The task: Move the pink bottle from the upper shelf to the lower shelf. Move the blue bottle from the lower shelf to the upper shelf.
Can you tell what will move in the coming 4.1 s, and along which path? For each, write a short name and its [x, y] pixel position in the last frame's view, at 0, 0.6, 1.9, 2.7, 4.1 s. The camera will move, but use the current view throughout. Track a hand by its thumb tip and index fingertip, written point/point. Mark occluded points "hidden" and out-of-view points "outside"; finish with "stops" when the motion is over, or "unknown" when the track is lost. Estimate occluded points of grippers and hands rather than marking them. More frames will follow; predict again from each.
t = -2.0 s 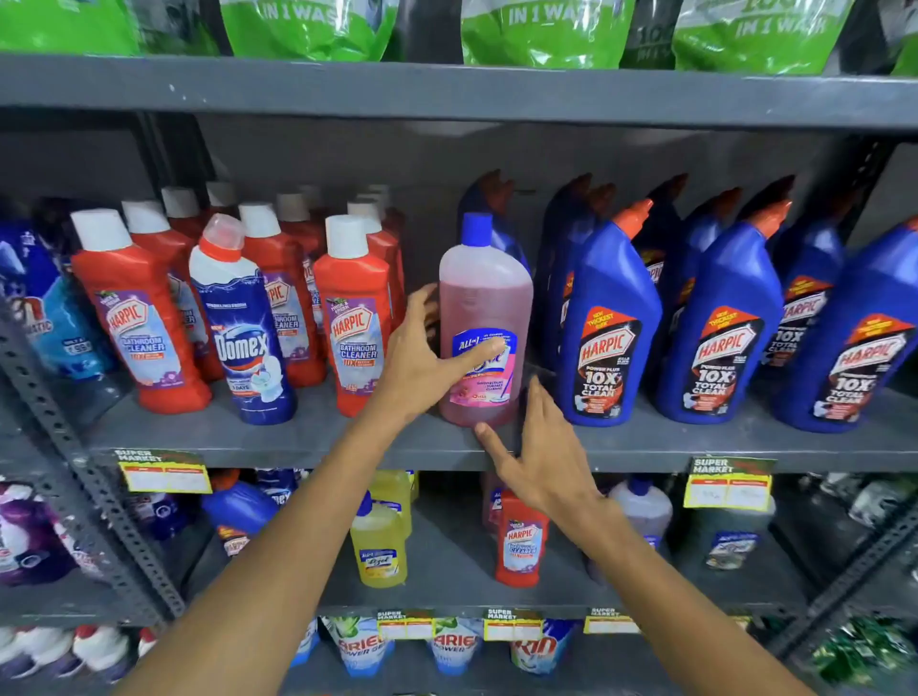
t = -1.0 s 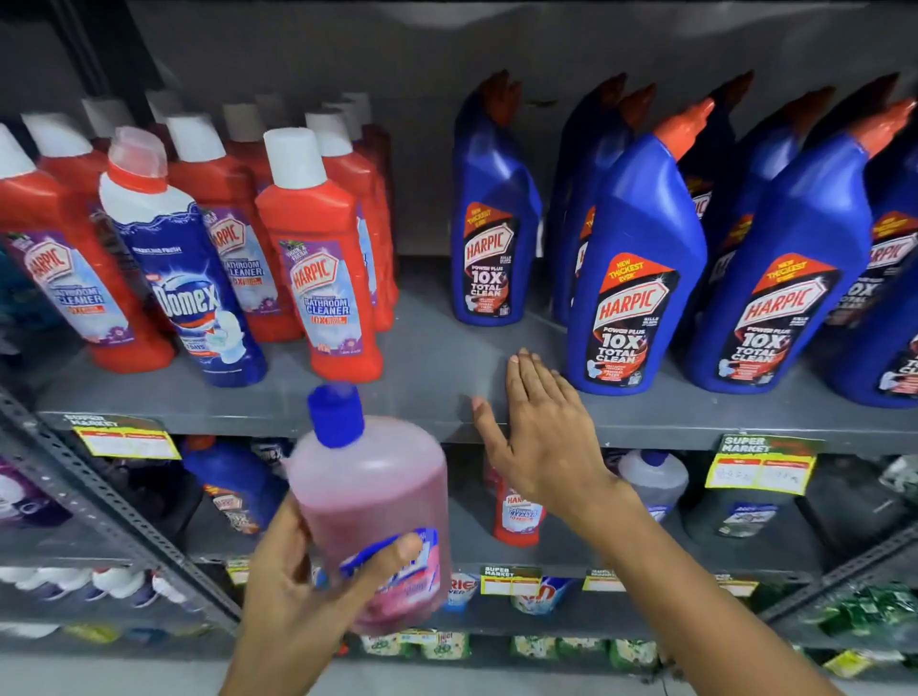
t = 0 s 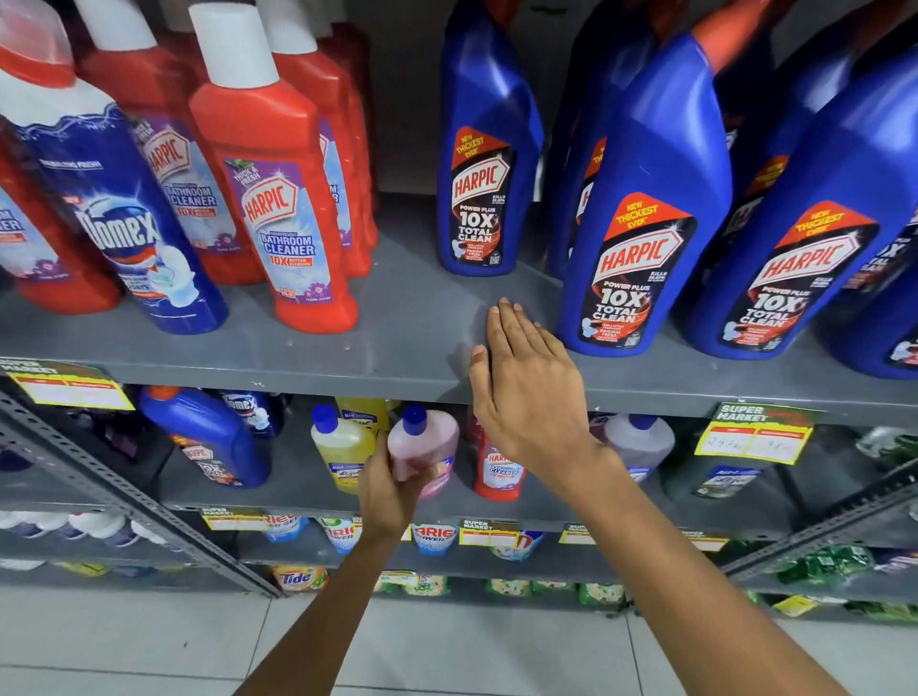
blue Harpic bottle with orange nozzle: [208, 435] [208, 435] [208, 435] [208, 435] [174, 509]
left hand: [440, 473]/[403, 437] [435, 462]/[399, 426] [443, 501]/[406, 460] [332, 541]/[312, 548] [216, 560]/[207, 536]
right hand: [485, 349]/[506, 312] [486, 349]/[507, 313] [485, 349]/[499, 318] [349, 498]/[340, 458] [287, 501]/[289, 466]

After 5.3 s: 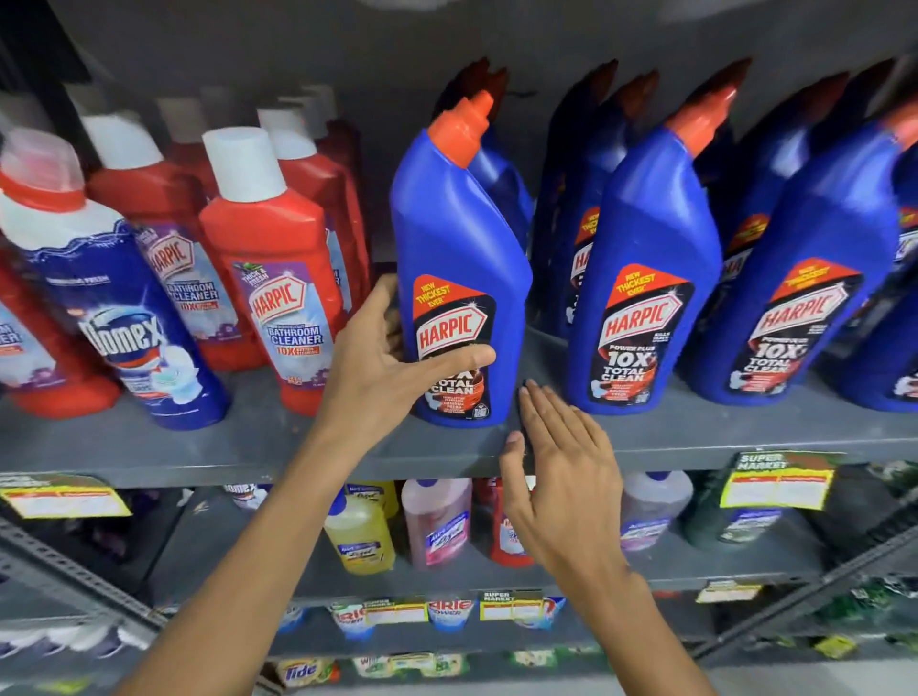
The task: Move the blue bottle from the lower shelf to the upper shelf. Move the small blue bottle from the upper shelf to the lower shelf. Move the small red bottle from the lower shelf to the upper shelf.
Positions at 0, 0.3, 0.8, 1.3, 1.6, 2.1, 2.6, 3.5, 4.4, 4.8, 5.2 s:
dark blue and white Domex bottle: [112, 294] [112, 294] [112, 294] [112, 294] [112, 294] [110, 288] outside [204, 530] [216, 530] stops
red Harpic bottle with white cap: [509, 527] [509, 527] [509, 527] [509, 527] [509, 527] [509, 527] [509, 527] [509, 527] [509, 527] [509, 527] [522, 511]
left hand: [487, 358]/[446, 289] [491, 345]/[450, 280] [476, 511]/[455, 506] [516, 555]/[492, 540] [355, 463]/[345, 481] [190, 333]/[118, 301] [72, 547]/[30, 531] [246, 549]/[197, 515] [268, 581]/[221, 579] [511, 602]/[482, 568] [562, 510]/[500, 490]
right hand: [521, 435]/[532, 393] [521, 434]/[531, 394] [543, 500]/[560, 448] [569, 571]/[580, 524] [478, 542]/[477, 494] [233, 462]/[257, 411] [240, 453]/[257, 410] [238, 458]/[257, 410] [308, 519]/[292, 482] [556, 587]/[559, 546] [553, 594]/[560, 554]

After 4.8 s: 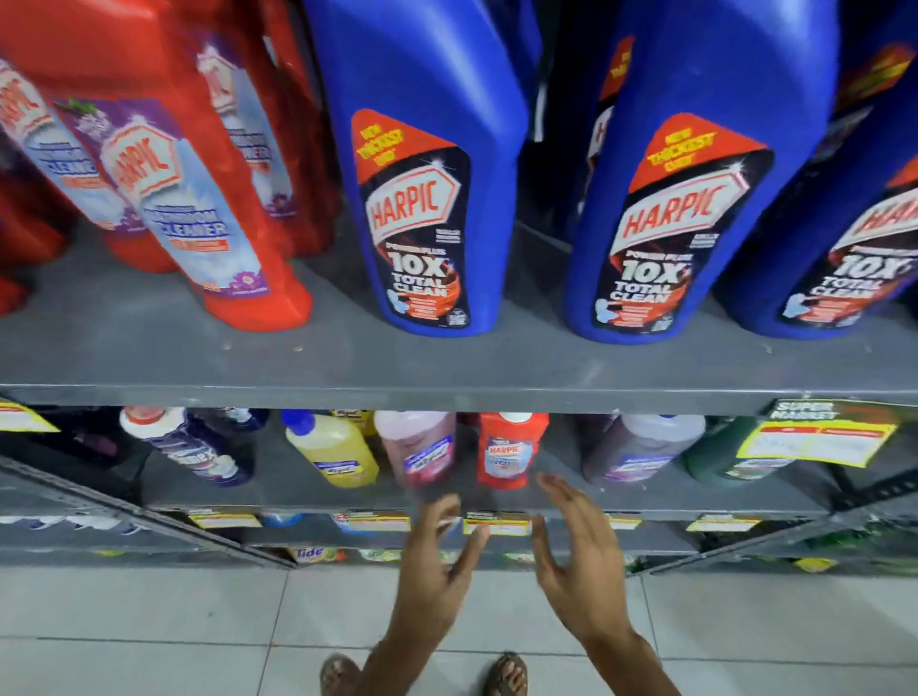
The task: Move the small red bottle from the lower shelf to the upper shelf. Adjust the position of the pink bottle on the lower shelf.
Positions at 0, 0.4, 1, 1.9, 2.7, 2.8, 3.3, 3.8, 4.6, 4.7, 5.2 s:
pink floor cleaner bottle with blue cap: [416, 445] [416, 445] [416, 445] [416, 445] [416, 445] [416, 445] [416, 445] [416, 445] [413, 434] [415, 434] [497, 444]
red Harpic bottle with white cap: [509, 446] [509, 439] [435, 488] outside [9, 153] [8, 151] [20, 150] [125, 306] stops
left hand: [488, 530]/[462, 494] [553, 442]/[487, 416] [480, 519]/[413, 457] outside outside outside [24, 193]/outside [276, 523]/[242, 510] [468, 412]/[389, 419] [469, 415]/[390, 420] [545, 450]/[475, 427]
right hand: [538, 519]/[545, 479] [538, 518]/[550, 480] [490, 533]/[485, 495] [165, 395]/[181, 322] [173, 389]/[189, 338] [171, 390]/[187, 337] [168, 396]/[180, 338] [389, 520]/[378, 479] [531, 504]/[544, 466] stops

